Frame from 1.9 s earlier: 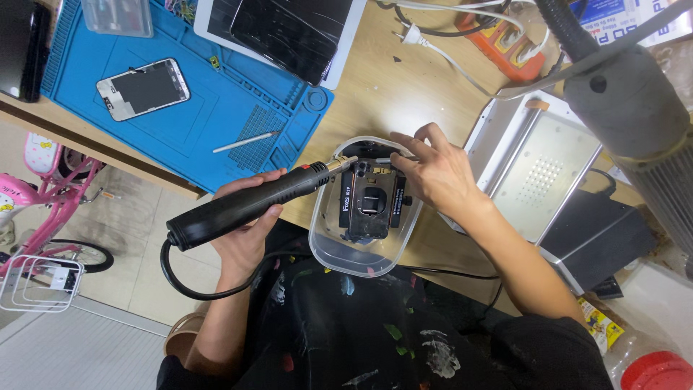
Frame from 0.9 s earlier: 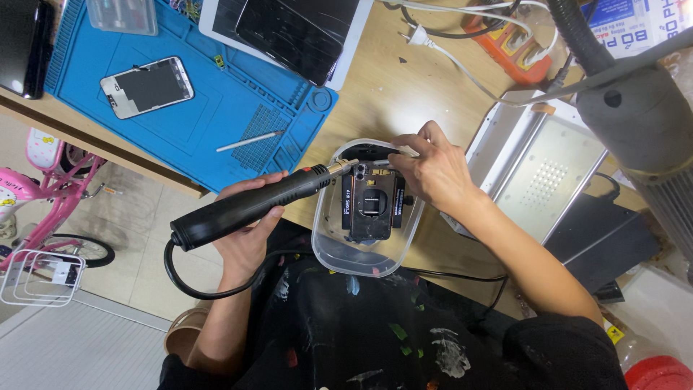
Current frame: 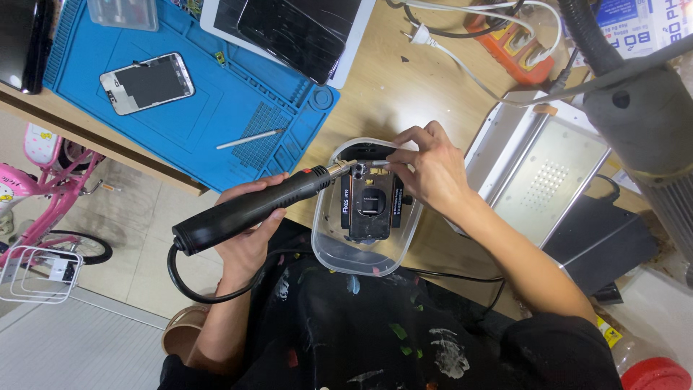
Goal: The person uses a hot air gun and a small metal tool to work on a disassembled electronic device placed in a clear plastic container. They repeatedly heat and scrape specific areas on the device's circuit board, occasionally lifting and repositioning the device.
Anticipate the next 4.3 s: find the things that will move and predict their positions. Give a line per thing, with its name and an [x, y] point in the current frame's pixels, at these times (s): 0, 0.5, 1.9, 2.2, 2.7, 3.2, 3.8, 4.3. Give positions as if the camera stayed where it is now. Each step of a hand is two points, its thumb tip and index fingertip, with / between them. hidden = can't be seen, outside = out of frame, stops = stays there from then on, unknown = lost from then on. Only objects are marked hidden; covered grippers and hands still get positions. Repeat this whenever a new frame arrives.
black hot air gun: [254, 208] [253, 209] [244, 213] stops

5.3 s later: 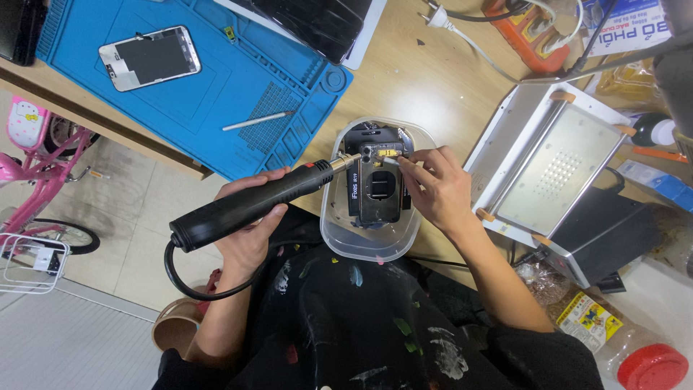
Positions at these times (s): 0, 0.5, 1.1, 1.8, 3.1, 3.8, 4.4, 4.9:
small metal scraping tool: [392, 160] [392, 158] [390, 153] [389, 155] [381, 156] [377, 149] [378, 146] [405, 159]
right hand: [407, 171]/[398, 160] [412, 166]/[399, 154] [413, 160]/[396, 149] [411, 166]/[394, 149] [408, 162]/[388, 148] [402, 151]/[383, 147] [402, 154]/[386, 144] [419, 166]/[410, 152]

